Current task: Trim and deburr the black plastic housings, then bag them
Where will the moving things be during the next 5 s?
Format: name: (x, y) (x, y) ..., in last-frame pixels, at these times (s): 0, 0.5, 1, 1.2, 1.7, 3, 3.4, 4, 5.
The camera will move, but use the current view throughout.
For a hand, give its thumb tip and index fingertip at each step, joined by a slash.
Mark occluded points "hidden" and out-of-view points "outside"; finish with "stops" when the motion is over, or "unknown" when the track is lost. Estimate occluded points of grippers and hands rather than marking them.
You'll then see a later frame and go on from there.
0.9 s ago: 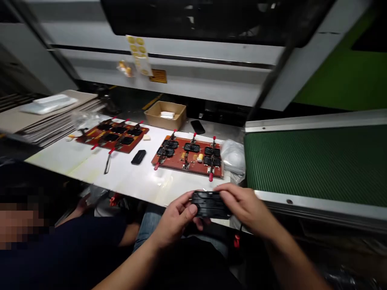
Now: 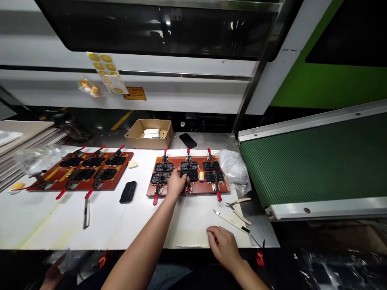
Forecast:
black plastic housing cover: (213, 176) (213, 176) (213, 176) (213, 176) (209, 177) (187, 255) (175, 257) (174, 256) (174, 251)
cream-handled nippers: (236, 207) (236, 207) (236, 207) (236, 207) (236, 207) (226, 221) (189, 259) (189, 258) (234, 205)
red-handled toggle clamp: (188, 184) (188, 184) (190, 191) (188, 192) (192, 193) stops
left hand: (185, 173)/(181, 170) (185, 177)/(181, 178) (191, 196)/(189, 210) (191, 197)/(189, 210) (181, 205)/(181, 211) (185, 250)/(185, 228) (173, 258)/(174, 228) (173, 258)/(174, 229) (180, 256)/(174, 224)
right hand: (211, 234)/(207, 232) (212, 232)/(208, 232) (214, 209)/(216, 206) (214, 201)/(218, 197) (202, 174)/(206, 171) (229, 230)/(223, 215) (193, 273)/(186, 252) (190, 263)/(193, 262) (228, 222)/(227, 213)

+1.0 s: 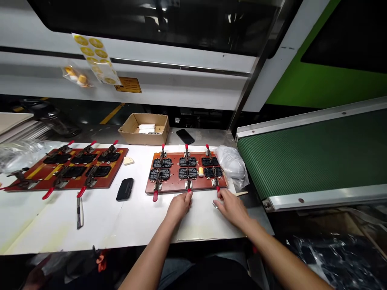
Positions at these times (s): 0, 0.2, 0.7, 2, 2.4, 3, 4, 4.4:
black plastic housing cover: (212, 172) (212, 172) (208, 173) (189, 249) (178, 252) (177, 250) (177, 246) (118, 179)
cream-handled nippers: (239, 195) (239, 195) (239, 195) (226, 214) (195, 252) (194, 251) (232, 198) (232, 198)
cream-handled craft knife: (216, 207) (216, 207) (216, 207) (216, 207) (216, 207) (216, 207) (224, 211) (221, 218)
red-handled toggle clamp: (218, 188) (215, 182) (219, 180) stops
left hand: (192, 191)/(190, 205) (191, 192)/(189, 205) (182, 201)/(181, 207) (188, 244)/(186, 222) (178, 253)/(176, 224) (178, 253)/(176, 224) (185, 250)/(176, 219) (161, 170)/(85, 157)
right hand: (214, 203)/(215, 200) (213, 195)/(217, 191) (202, 169)/(206, 166) (230, 222)/(223, 208) (199, 265)/(191, 246) (196, 255)/(198, 254) (227, 215)/(225, 207) (220, 222)/(215, 218)

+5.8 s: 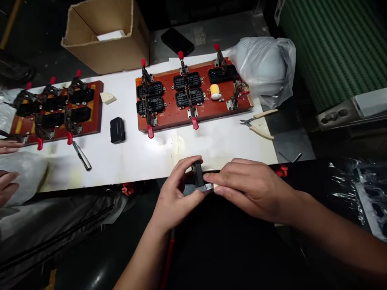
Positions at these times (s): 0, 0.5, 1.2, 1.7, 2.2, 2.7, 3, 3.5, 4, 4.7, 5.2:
black plastic housing cover: (198, 175) (200, 174) (214, 185) (197, 167) (204, 163) (205, 166) (205, 169) (194, 163) (185, 155) stops
cream-handled craft knife: (210, 187) (213, 185) (238, 155) (213, 172) (224, 162) (218, 176) (219, 164) (246, 140) (250, 142) stops
yellow and white dabber: (215, 92) (215, 92) (215, 92) (215, 92) (215, 92) (215, 92) (215, 92) (215, 92) (207, 92) (197, 145) (196, 145)
left hand: (209, 188)/(202, 160) (211, 187)/(204, 159) (223, 201)/(219, 169) (189, 154)/(188, 149) (212, 171)/(205, 149) (212, 178)/(207, 153) (213, 180)/(211, 156) (206, 167)/(191, 148) (189, 169)/(179, 141) (197, 166)/(184, 141) (196, 166)/(184, 141)
right hand: (220, 192)/(205, 180) (221, 191)/(207, 177) (226, 162)/(226, 159) (211, 191)/(208, 171) (224, 172)/(216, 156) (224, 180)/(211, 171) (228, 164)/(216, 156) (243, 138)/(241, 130) (204, 88)/(208, 82) (193, 148)/(192, 143) (191, 147)/(191, 144)

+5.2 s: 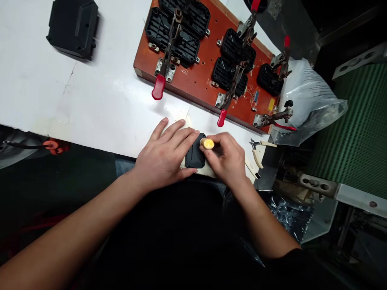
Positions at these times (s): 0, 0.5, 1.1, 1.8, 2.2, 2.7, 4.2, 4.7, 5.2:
black plastic housing cover: (195, 151) (196, 153) (198, 151) (201, 151) (202, 151) (200, 155) (148, 199) (132, 204) (156, 195)
yellow and white dabber: (207, 143) (209, 146) (207, 167) (212, 166) (210, 168) (234, 147) (251, 95) stops
orange air blow gun: (245, 190) (245, 190) (245, 190) (245, 190) (245, 190) (245, 190) (250, 217) (199, 198) (222, 212)
left hand: (198, 169)/(201, 134) (196, 167)/(204, 138) (197, 168)/(204, 138) (197, 168)/(206, 138) (198, 168)/(205, 138) (197, 168)/(206, 139) (155, 208)/(147, 178) (139, 211)/(132, 182) (163, 202)/(166, 173)
right hand: (206, 147)/(209, 142) (207, 146)/(210, 143) (211, 164)/(206, 158) (215, 162)/(209, 156) (215, 164)/(208, 160) (238, 155)/(245, 138) (239, 213)/(240, 204) (193, 207)/(200, 194) (218, 212)/(217, 203)

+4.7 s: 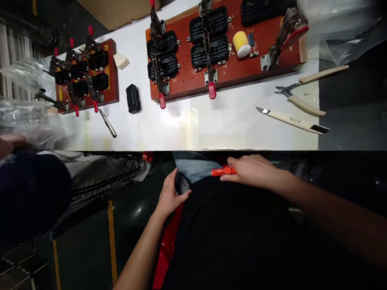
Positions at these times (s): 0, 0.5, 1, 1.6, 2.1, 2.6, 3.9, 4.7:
black plastic housing cover: (182, 183) (191, 173) (251, 162) (214, 131) (207, 126) (203, 127) (240, 111) (217, 126)
orange air blow gun: (225, 171) (263, 184) (333, 160) (325, 160) stops
small clear plastic bag: hidden hidden hidden hidden hidden outside (253, 119) (235, 131)
left hand: (188, 189)/(178, 168) (199, 179)/(195, 157) (266, 179)/(248, 146) (213, 135)/(208, 124) (207, 130)/(199, 122) (203, 134)/(195, 122) (246, 127)/(240, 121) (222, 129)/(220, 133)
right hand: (222, 180)/(234, 171) (260, 186)/(260, 178) (314, 159)/(313, 156) (292, 177)/(296, 172) (357, 2)/outside outside (265, 112)/(253, 122) (247, 125)/(245, 119)

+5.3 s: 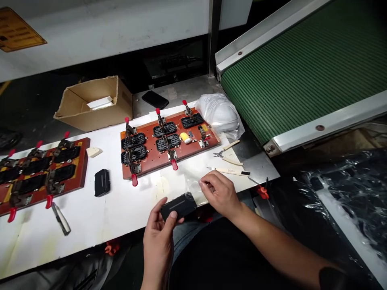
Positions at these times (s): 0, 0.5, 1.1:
black plastic housing cover: (178, 207) (184, 204) (186, 204)
left hand: (175, 209)/(165, 197) (182, 208)/(178, 202) (191, 207)/(184, 203)
right hand: (204, 184)/(201, 184) (201, 193)/(194, 191) (198, 201)/(187, 197)

